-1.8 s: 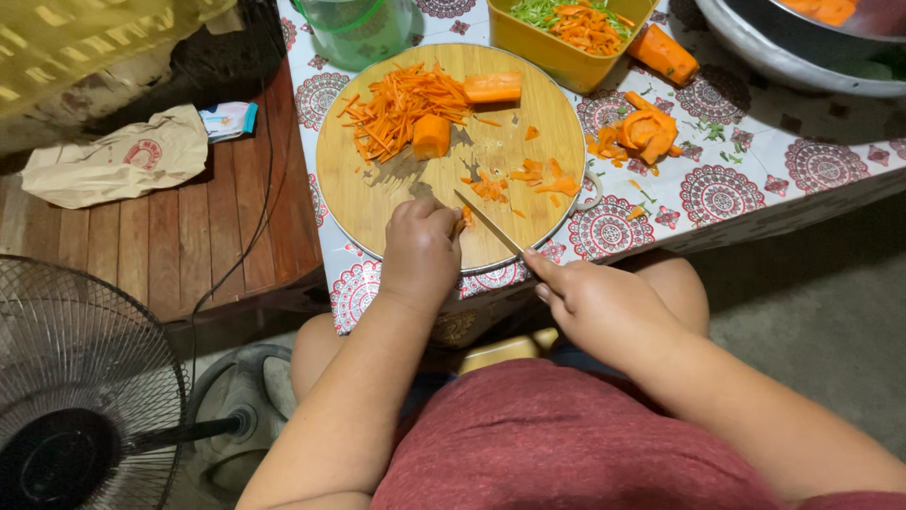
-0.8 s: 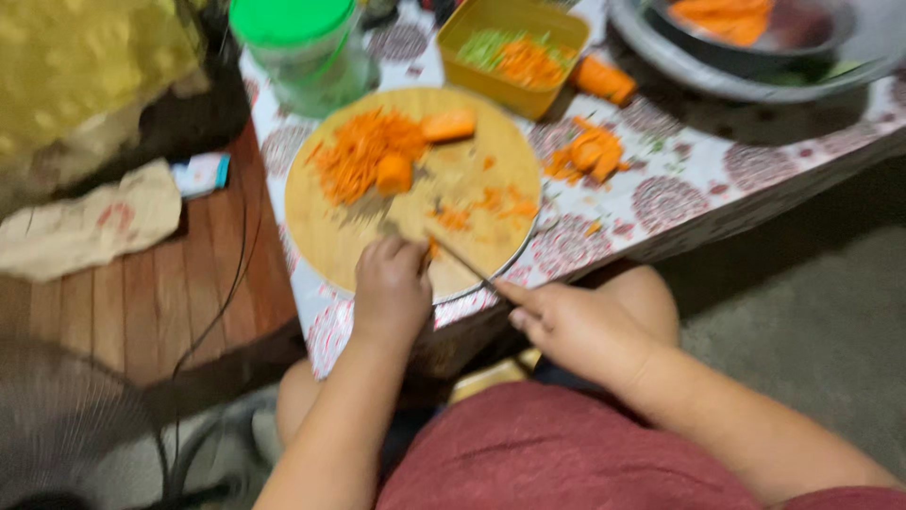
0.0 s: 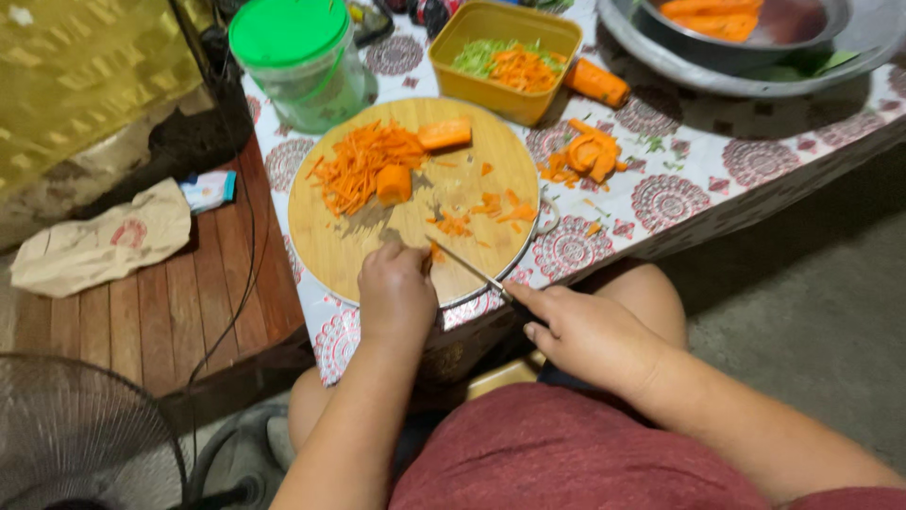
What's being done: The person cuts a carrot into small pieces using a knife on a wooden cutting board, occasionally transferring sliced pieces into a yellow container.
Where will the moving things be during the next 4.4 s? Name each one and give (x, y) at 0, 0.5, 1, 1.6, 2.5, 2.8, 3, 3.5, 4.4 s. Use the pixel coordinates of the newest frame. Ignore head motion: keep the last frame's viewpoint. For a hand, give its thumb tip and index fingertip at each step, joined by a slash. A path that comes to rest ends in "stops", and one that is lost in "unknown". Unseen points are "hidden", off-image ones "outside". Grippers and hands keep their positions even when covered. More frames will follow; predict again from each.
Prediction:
black-handled kitchen knife: (484, 278) (482, 274) (474, 269) (479, 276) (476, 275) (470, 272) (480, 277) (468, 270) (466, 272)
left hand: (424, 259)/(427, 254) (428, 262)/(426, 260) (436, 273)/(429, 251) stops
right hand: (531, 332)/(506, 283) (523, 329)/(502, 285) (516, 319)/(492, 282) (519, 321)/(496, 284) (519, 323)/(492, 284) (508, 321)/(486, 282) (523, 323)/(500, 285) (510, 314)/(488, 282) (510, 319)/(487, 286)

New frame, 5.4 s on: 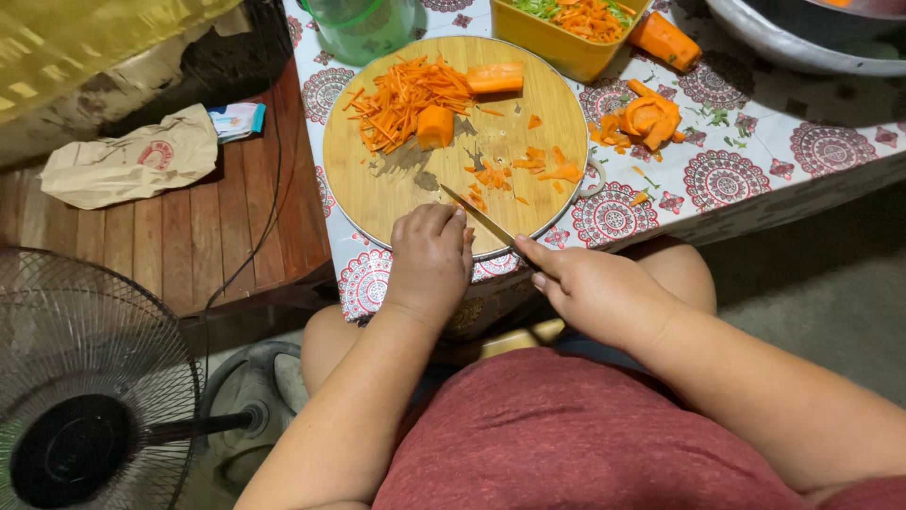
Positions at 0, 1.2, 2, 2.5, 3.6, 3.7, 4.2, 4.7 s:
black-handled kitchen knife: (498, 232) (511, 243) (498, 235) (512, 248) (547, 226) (547, 228) (564, 219) (626, 168)
small thin carrot slices: (466, 213) (462, 204) (467, 201) (466, 199) (489, 188) (499, 180) (484, 175) (512, 155)
left hand: (468, 236)/(462, 214) (462, 236)/(459, 216) (464, 239)/(459, 218) (464, 238)/(459, 218) (462, 191)/(463, 173) (487, 201)/(486, 178) (468, 185)/(461, 169) (567, 173)/(574, 168)
right hand: (537, 281)/(516, 244) (555, 291)/(528, 249) (537, 286)/(514, 248) (559, 300)/(528, 253) (584, 275)/(574, 227) (585, 273)/(572, 232) (615, 270)/(608, 234) (642, 233)/(645, 193)

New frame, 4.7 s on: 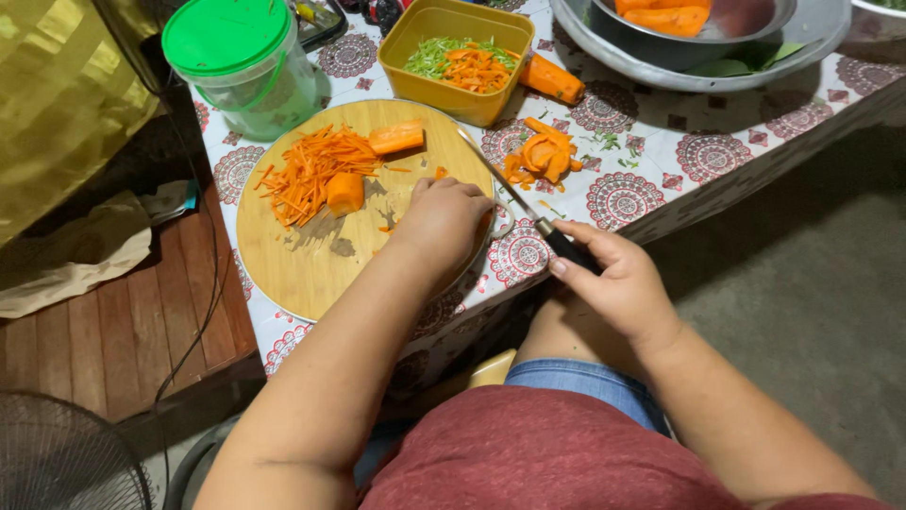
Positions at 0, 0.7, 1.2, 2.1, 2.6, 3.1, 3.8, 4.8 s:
black-handled kitchen knife: (529, 211) (539, 210) (440, 289) (451, 273) (455, 271) (438, 280) stops
small thin carrot slices: (428, 212) (460, 182) (341, 224) (390, 258) (392, 260) (399, 260) stops
left hand: (481, 221)/(488, 214) (468, 201)/(455, 185) (331, 216)/(336, 210) (389, 258)/(381, 244) (374, 255)/(376, 244) (395, 265)/(392, 261) stops
right hand: (555, 269)/(552, 231) (562, 267)/(559, 231) (491, 333)/(469, 296) (485, 314)/(468, 281) (487, 312)/(472, 279) (476, 325)/(462, 287) (478, 317)/(461, 278) (485, 325)/(466, 292)

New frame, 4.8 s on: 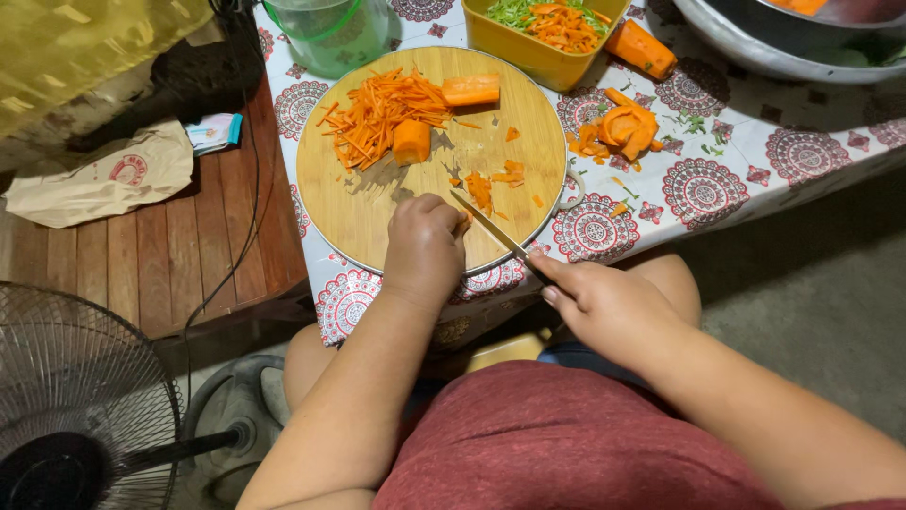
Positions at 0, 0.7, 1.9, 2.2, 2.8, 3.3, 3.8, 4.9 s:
left hand: (455, 229)/(458, 227) (451, 230)/(454, 229) (453, 228)/(456, 226) (455, 241)/(458, 220) (456, 240)/(459, 222) (457, 243)/(456, 225) (457, 245)/(458, 228) (454, 252)/(454, 232)
right hand: (548, 297)/(530, 261) (572, 311)/(550, 271) (544, 288)/(526, 255) (564, 300)/(544, 263) (562, 296)/(533, 262) (565, 301)/(544, 263) (549, 295)/(528, 263) (553, 302)/(534, 268)

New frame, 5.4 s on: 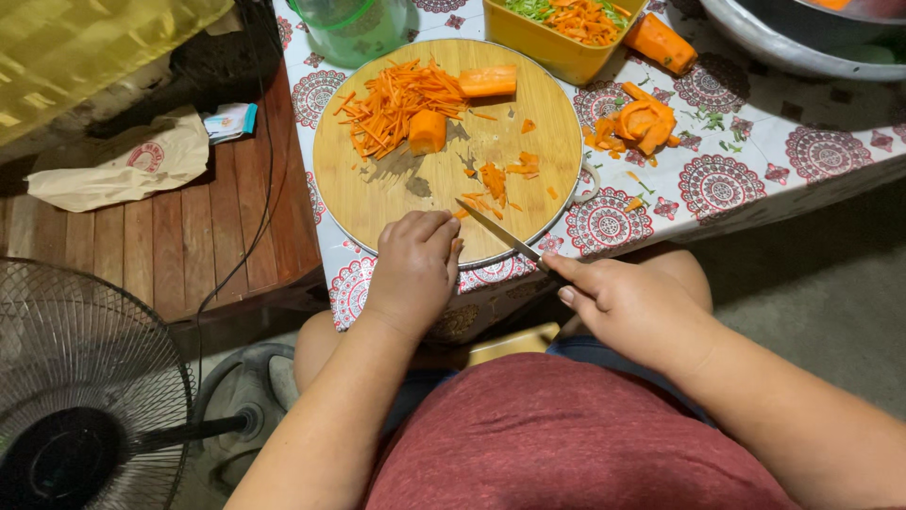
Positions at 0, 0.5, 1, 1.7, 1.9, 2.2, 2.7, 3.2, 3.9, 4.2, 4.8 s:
black-handled kitchen knife: (518, 245) (522, 245) (514, 243) (513, 247) (518, 249) (509, 250) (507, 250) (523, 240) (541, 242) stops
small thin carrot slices: (462, 214) (460, 211) (458, 212) (458, 215) (456, 215) (453, 214) (467, 203) (476, 195) (500, 183) (489, 187) (487, 184)
left hand: (457, 245)/(456, 223) (457, 245)/(455, 225) (457, 245)/(455, 224) (456, 244)/(454, 225) (455, 252)/(452, 225) (456, 255)/(451, 223) (458, 256)/(452, 224) (465, 244)/(455, 216) (492, 196)/(493, 198) (478, 179)/(481, 177) (458, 158)/(465, 145)
right hand: (563, 297)/(544, 260) (569, 295)/(552, 259) (567, 294)/(542, 260) (558, 294)/(534, 257) (561, 296)/(542, 261) (558, 301)/(530, 259) (552, 302)/(526, 260) (567, 285)/(547, 249) (585, 287)/(573, 251) stops

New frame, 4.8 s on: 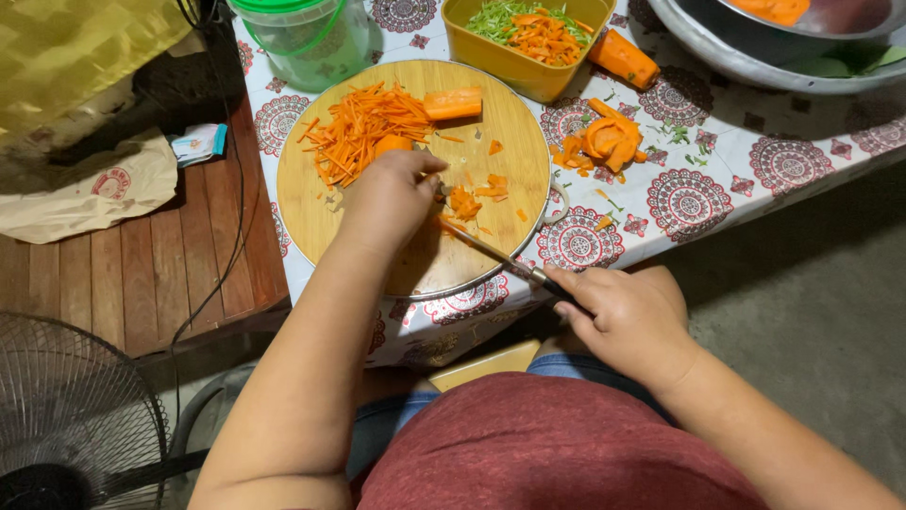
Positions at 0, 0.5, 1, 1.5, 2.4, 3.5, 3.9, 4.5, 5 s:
black-handled kitchen knife: (510, 264) (539, 224) (546, 221) (537, 224) (545, 212) (548, 211) (553, 175) (532, 204) (523, 218)
small thin carrot slices: (462, 207) (486, 192) (453, 214) (458, 213) (489, 196) (456, 213) (457, 215) stops
left hand: (431, 182)/(438, 168) (473, 195)/(479, 186) (416, 200)/(416, 185) (451, 223)/(453, 222) (480, 222)/(487, 204) (441, 228)/(439, 208) (429, 250)/(426, 225) (439, 237)/(409, 186) (435, 231)/(435, 196)
right hand: (559, 310)/(547, 271) (576, 289)/(569, 245) (582, 282)/(576, 239) (577, 288)/(569, 245) (579, 271)/(574, 232) (579, 263)/(571, 225) (586, 226)/(579, 191) (579, 251)/(560, 220) (570, 264)/(549, 234)

